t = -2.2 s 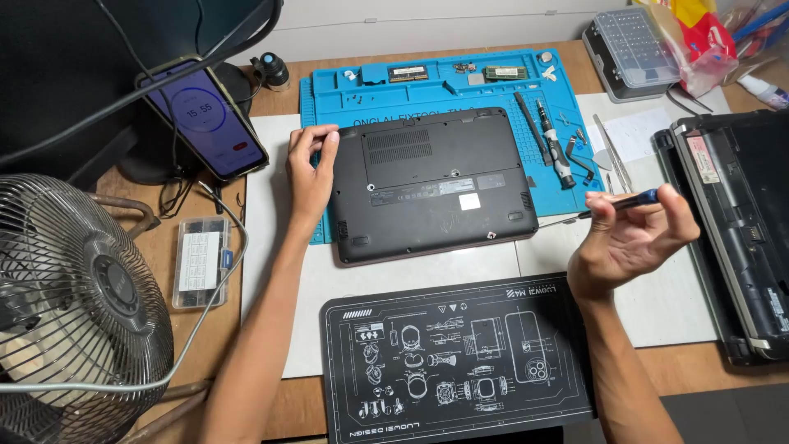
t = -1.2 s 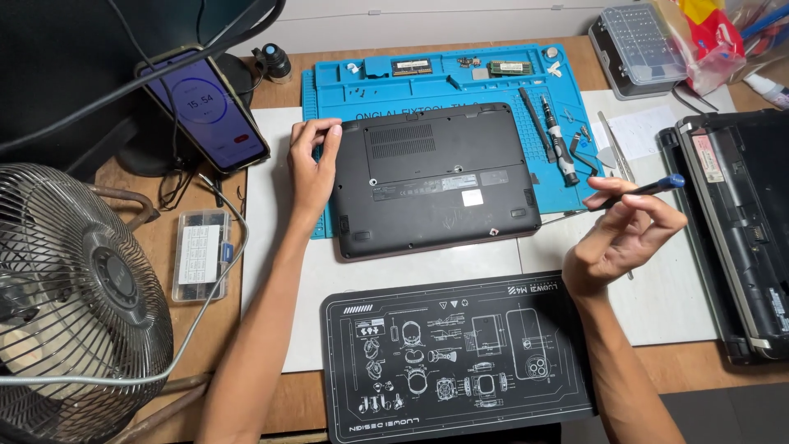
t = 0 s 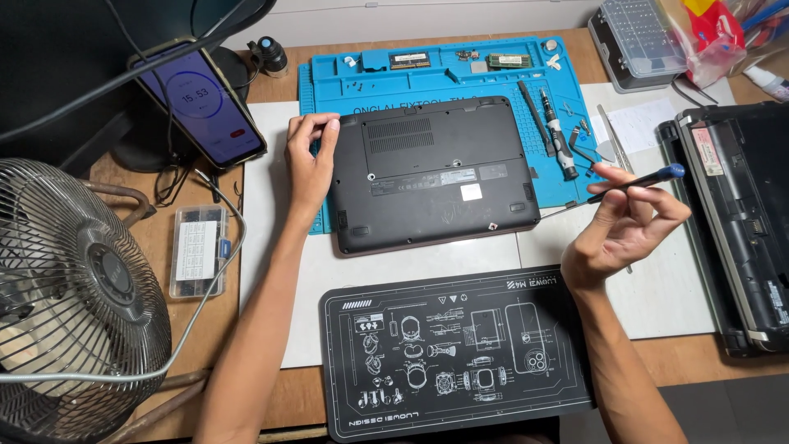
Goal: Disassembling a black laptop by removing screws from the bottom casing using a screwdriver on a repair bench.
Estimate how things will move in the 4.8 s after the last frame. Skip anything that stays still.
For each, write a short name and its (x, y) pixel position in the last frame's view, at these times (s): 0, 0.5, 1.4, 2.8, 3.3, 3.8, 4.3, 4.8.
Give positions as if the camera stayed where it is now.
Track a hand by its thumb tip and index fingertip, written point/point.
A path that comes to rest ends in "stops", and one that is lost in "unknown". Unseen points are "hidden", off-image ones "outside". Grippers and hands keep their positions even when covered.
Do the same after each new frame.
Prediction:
blue-capped black precision screwdriver: (615, 190) (608, 189) (612, 191) (607, 188) (618, 193) (629, 173) (497, 127) (439, 110)
left hand: (333, 123)/(341, 118) (333, 123)/(340, 120) (332, 123)/(339, 118) (334, 123)/(341, 120) (334, 124)/(341, 119) (332, 123)/(340, 119) (334, 124)/(338, 121) (353, 138)/(349, 125)
right hand: (619, 191)/(636, 195) (606, 188)/(625, 198) (613, 187)/(636, 198) (605, 188)/(643, 192) (623, 193)/(662, 194) (642, 170)/(679, 155) (512, 124)/(534, 115) (458, 102)/(473, 100)

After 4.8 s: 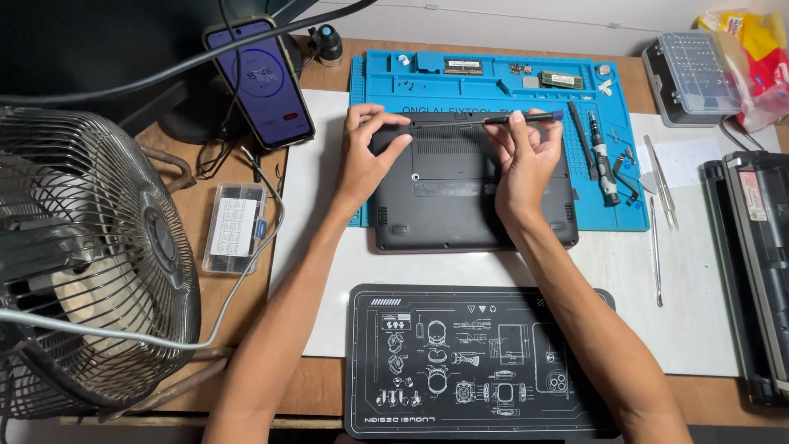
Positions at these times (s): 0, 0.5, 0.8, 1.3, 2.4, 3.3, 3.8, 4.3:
blue-capped black precision screwdriver: (496, 120) (494, 127) (495, 127) (494, 128) (508, 117) (459, 144) (437, 133) (431, 129)
left hand: (408, 135)/(406, 122) (412, 139)/(410, 130) (411, 139)/(411, 132) (412, 140)/(409, 137) (393, 113)/(403, 116) (392, 114)/(403, 119) (388, 117)/(403, 119) (396, 124)/(405, 124)
right hand: (518, 114)/(531, 114) (518, 121)/(533, 119) (516, 120)/(531, 118) (515, 119)/(530, 117) (531, 112)/(567, 99) (465, 145)/(504, 109) (425, 137)/(456, 93) (433, 128)/(452, 87)

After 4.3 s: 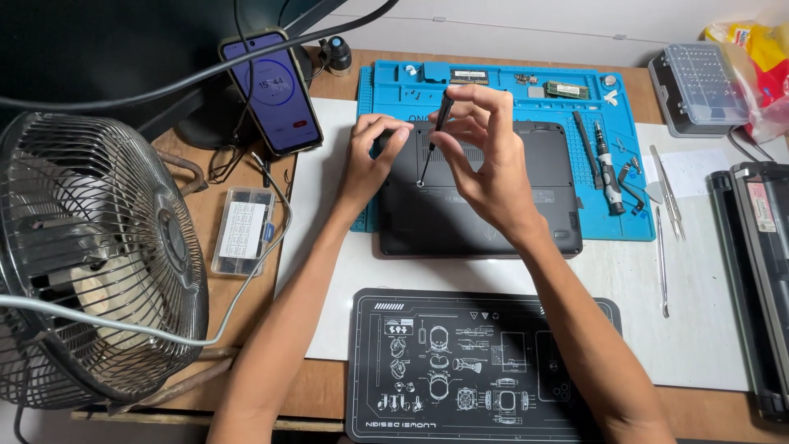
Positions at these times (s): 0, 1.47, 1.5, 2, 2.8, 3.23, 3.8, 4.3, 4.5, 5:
blue-capped black precision screwdriver: (435, 136) (421, 144) (420, 145) (399, 142) (397, 134) (396, 134) (394, 132) (395, 132) (397, 131) (531, 58)
left hand: (402, 131)/(411, 131) (388, 118)/(410, 122) (388, 118)/(410, 122) (380, 114)/(406, 121) (368, 110)/(382, 102) (368, 110)/(373, 100) (365, 114)/(392, 122) (365, 113)/(392, 130) (368, 112)/(394, 129) (376, 113)/(410, 127)
right hand: (437, 135)/(455, 96) (430, 141)/(460, 101) (429, 141)/(458, 102) (400, 133)/(411, 95) (389, 121)/(404, 93) (392, 120)/(400, 89) (389, 125)/(399, 88) (390, 126)/(402, 84) (392, 123)/(407, 81) (539, 37)/outside

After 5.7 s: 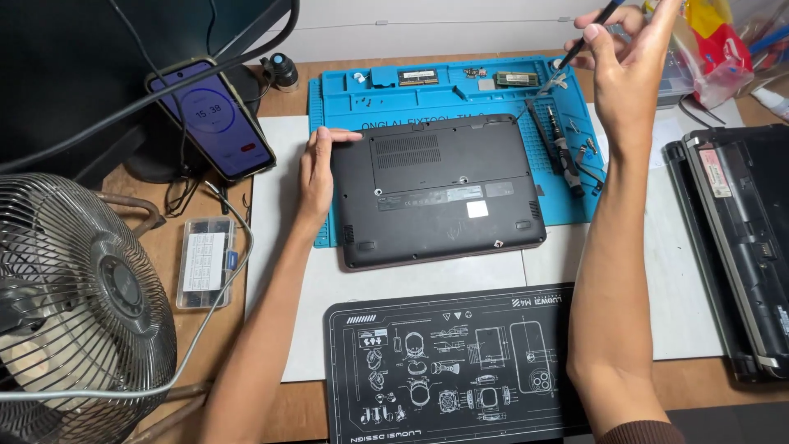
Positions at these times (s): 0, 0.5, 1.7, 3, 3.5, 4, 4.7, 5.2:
blue-capped black precision screwdriver: (568, 57) (563, 62) (554, 65) (554, 52) (435, 81) (433, 221) (443, 250) (430, 240)
left hand: (320, 133)/(358, 140) (319, 132)/(358, 140) (321, 133)/(358, 139) (364, 153)/(368, 143) (370, 159)/(375, 150) (351, 145)/(372, 141) stops
right hand: (596, 24)/outside (558, 32)/outside (586, 27)/(617, 8) (584, 7)/outside (448, 41)/outside (448, 216)/(473, 196) (433, 256)/(461, 236) (427, 247)/(438, 232)

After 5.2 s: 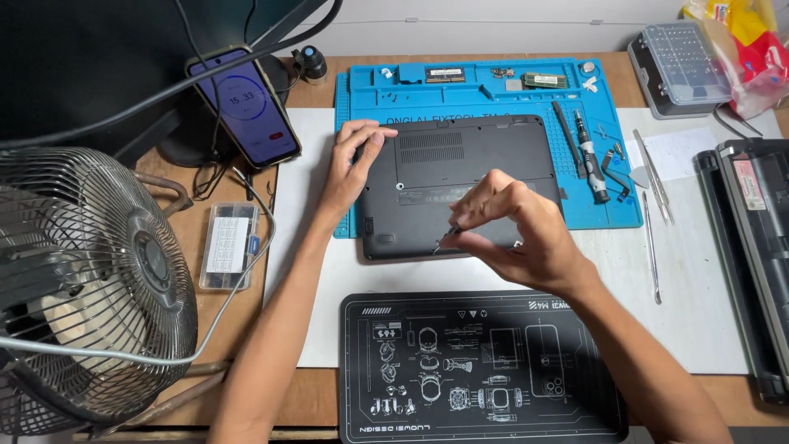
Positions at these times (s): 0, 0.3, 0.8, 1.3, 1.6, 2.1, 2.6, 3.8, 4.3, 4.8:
blue-capped black precision screwdriver: (454, 231) (456, 229) (450, 229) (445, 227) (446, 228) (448, 230) (437, 225) (594, 80) (584, 67) (599, 68)
right hand: (450, 238)/(463, 223) (453, 237)/(465, 218) (449, 237)/(456, 222) (449, 233)/(449, 219) (446, 235)/(451, 221) (448, 239)/(457, 220) (439, 231)/(442, 203) (597, 70)/(644, 48) (597, 23)/(641, 6) (623, 38)/(652, 29)

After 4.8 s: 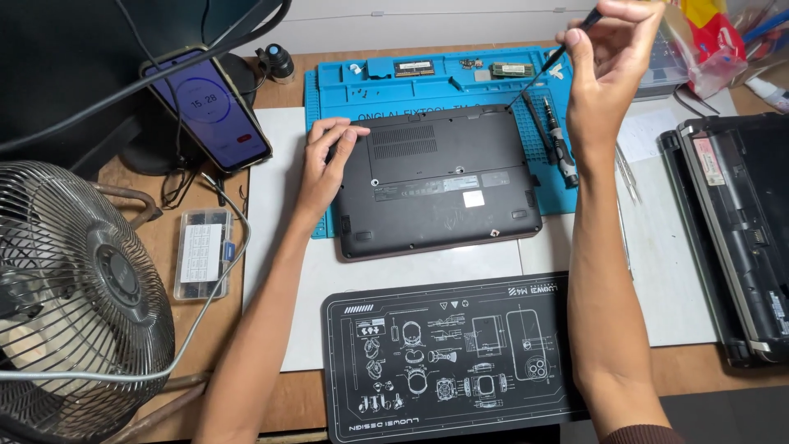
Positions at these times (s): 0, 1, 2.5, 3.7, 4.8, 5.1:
blue-capped black precision screwdriver: (557, 54) (545, 55) (546, 55) (576, 48) (496, 91) (495, 94)
left hand: (350, 134)/(368, 133) (348, 135)/(367, 134) (349, 134)/(367, 134) (367, 138)/(373, 132) (428, 136)/(422, 114) (424, 134)/(417, 114)
right hand: (578, 24)/(604, 14) (537, 33)/(587, 8) (551, 34)/(593, 5) (594, 34)/outside (519, 74)/(534, 63) (525, 75)/(538, 66)

